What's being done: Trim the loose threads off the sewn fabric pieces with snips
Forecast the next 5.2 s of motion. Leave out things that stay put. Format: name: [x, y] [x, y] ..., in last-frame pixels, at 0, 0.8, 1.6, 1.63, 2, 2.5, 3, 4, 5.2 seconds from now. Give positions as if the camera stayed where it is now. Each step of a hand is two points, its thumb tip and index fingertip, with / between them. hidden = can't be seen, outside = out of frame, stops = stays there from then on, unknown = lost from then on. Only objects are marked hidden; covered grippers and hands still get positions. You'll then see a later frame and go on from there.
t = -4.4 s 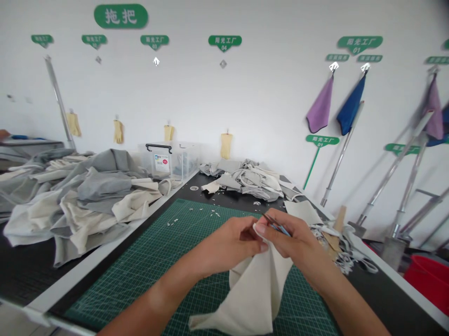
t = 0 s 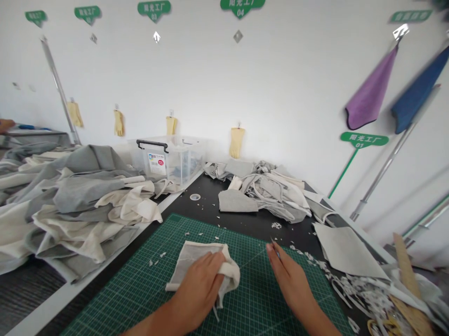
blue-handled thread snips: [276, 250] [225, 200] [235, 210] [238, 217] [255, 268] [294, 253] [333, 279] [293, 265] [286, 270]
cream and gray fabric piece: [236, 200] [217, 191] [213, 190] stops
long gray fabric piece with cream edges: [203, 269] [207, 269] [206, 269] [206, 270] [210, 271] [273, 276] [256, 274] [264, 291] [258, 281]
left hand: [223, 268]/[229, 272] [228, 278]/[233, 279] [227, 278]/[232, 278] [227, 278]/[232, 278] [235, 265]/[238, 272] [258, 239]/[256, 253] [224, 216]/[228, 227] [218, 247]/[222, 250] [224, 245]/[224, 245]
right hand: [268, 242]/[264, 243] [223, 203]/[224, 206] [231, 210]/[230, 221] [233, 216]/[233, 226] [246, 268]/[246, 273] [278, 248]/[277, 254] [323, 291]/[314, 274] [289, 268]/[287, 268] [275, 270]/[286, 286]

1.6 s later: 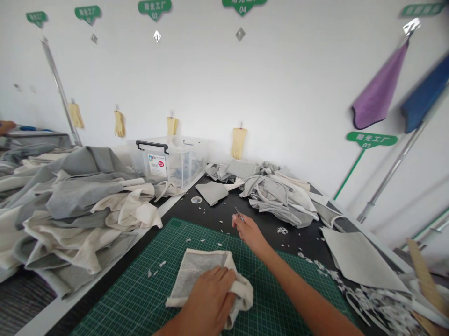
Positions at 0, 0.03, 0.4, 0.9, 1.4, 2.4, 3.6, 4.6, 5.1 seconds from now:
blue-handled thread snips: [239, 215] [243, 222] [264, 282] [309, 267] [357, 301] [304, 276] [296, 283] [240, 260] [241, 258]
long gray fabric piece with cream edges: [209, 282] [209, 282] [213, 285] [287, 297] [268, 295] [274, 307] [266, 295] [263, 293] [263, 293]
left hand: [232, 292]/[238, 292] [232, 292]/[238, 292] [241, 278]/[245, 286] [269, 253]/[267, 270] [230, 227]/[234, 239] [222, 256]/[226, 259] [228, 253]/[228, 253] [229, 250]/[231, 250] [232, 252]/[235, 251]
right hand: [235, 216]/[234, 226] [237, 221]/[237, 233] [254, 283]/[253, 287] [290, 261]/[289, 268] [347, 316]/[332, 293] [300, 280]/[296, 279] [285, 282]/[298, 301] [241, 260]/[238, 255] [237, 258]/[237, 254]

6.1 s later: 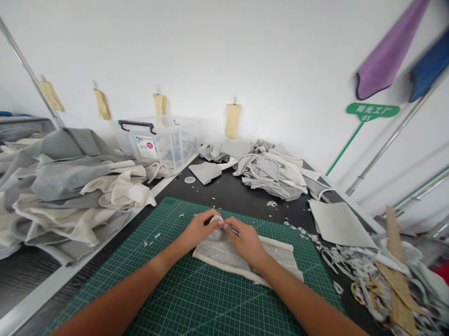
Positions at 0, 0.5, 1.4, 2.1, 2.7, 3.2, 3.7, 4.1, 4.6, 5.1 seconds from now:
blue-handled thread snips: [232, 229] [233, 228] [236, 222] [226, 220] [227, 220] [226, 221] [226, 220] [230, 219] [242, 219] [246, 226]
long gray fabric piece with cream edges: [247, 254] [247, 253] [247, 253] [245, 254] [245, 254] [245, 255] [245, 255] [245, 255] [241, 250] [218, 239]
left hand: [223, 221]/[222, 223] [225, 228]/[222, 232] [225, 221]/[224, 224] [223, 218]/[224, 222] [223, 221]/[225, 225] [222, 221]/[226, 224] [223, 221]/[226, 224] [220, 218]/[224, 220] [208, 216]/[212, 216] [183, 212]/[187, 211]
right hand: [227, 227]/[223, 228] [225, 225]/[224, 227] [230, 219]/[228, 224] [230, 222]/[226, 229] [229, 222]/[229, 231] [228, 223]/[227, 230] [231, 221]/[230, 233] [230, 219]/[231, 227] [236, 218]/[239, 224] [241, 230]/[243, 224]

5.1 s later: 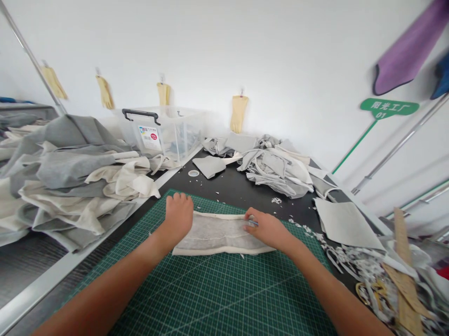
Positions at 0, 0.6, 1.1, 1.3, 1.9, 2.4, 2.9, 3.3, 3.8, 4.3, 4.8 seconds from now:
blue-handled thread snips: [251, 222] [254, 216] [257, 217] [258, 215] [259, 209] stops
long gray fabric piece with cream edges: [222, 233] [225, 231] [222, 236] [222, 236] [222, 237] [220, 242] [218, 243] stops
left hand: [187, 206]/[191, 205] [220, 223]/[228, 221] [225, 223]/[225, 223] [223, 220]/[224, 222] [224, 218]/[226, 220] [225, 217]/[225, 223] [246, 218]/[246, 213] [250, 219]/[247, 218] [248, 218]/[246, 216] [245, 214]/[245, 220] [244, 212]/[244, 218]
right hand: [246, 226]/[248, 220] [252, 219]/[249, 214] [256, 223]/[254, 216] [253, 219]/[252, 216] [253, 211]/[263, 221] [253, 211]/[264, 221] [253, 214]/[261, 222] [253, 217]/[256, 222] [252, 217]/[251, 216] [251, 214]/[251, 215] [252, 213]/[252, 218]

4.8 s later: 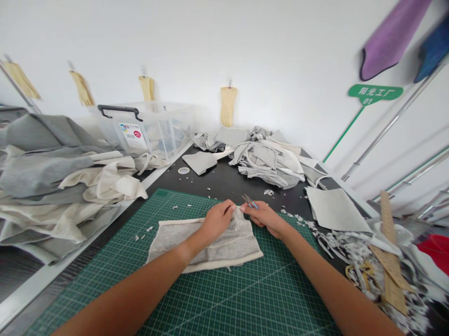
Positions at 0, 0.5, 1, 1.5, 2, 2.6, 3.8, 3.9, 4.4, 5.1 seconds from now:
blue-handled thread snips: [250, 202] [251, 203] [250, 202] [245, 202] [237, 203] [237, 203] [238, 203] [238, 202] [242, 209] [248, 193]
long gray fabric piece with cream edges: [207, 241] [207, 240] [207, 240] [207, 241] [207, 240] [207, 240] [207, 241] [207, 240] [203, 233] [208, 204]
left hand: [234, 207]/[235, 212] [234, 206]/[235, 211] [236, 209]/[237, 210] [234, 202]/[235, 206] [233, 201]/[236, 205] [234, 202]/[235, 207] [233, 202]/[235, 207] [233, 201]/[235, 206] [221, 189]/[224, 191] [205, 154]/[206, 155]
right hand: [242, 207]/[243, 211] [241, 208]/[242, 211] [242, 206]/[243, 211] [243, 208]/[241, 209] [240, 205]/[242, 215] [240, 206]/[242, 215] [241, 205]/[244, 214] [242, 203]/[244, 213] [234, 213]/[240, 218] [242, 202]/[255, 207]

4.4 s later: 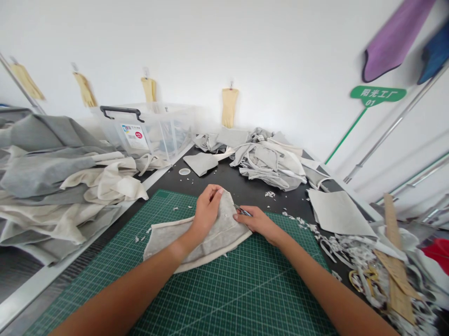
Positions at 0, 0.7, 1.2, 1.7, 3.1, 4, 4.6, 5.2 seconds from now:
blue-handled thread snips: [243, 211] [249, 195] [309, 180] [292, 195] [244, 208] [243, 212] [234, 209] [233, 209]
long gray fabric piece with cream edges: [203, 235] [208, 207] [198, 192] [198, 258] [194, 272] stops
left hand: [222, 190]/[224, 193] [206, 155]/[207, 157] unknown
right hand: [235, 216]/[241, 221] [243, 205]/[256, 210] [278, 185]/[280, 183] [270, 208]/[265, 205] [233, 213]/[236, 215] [235, 214]/[236, 215] [235, 211]/[235, 221] [235, 212]/[236, 221]

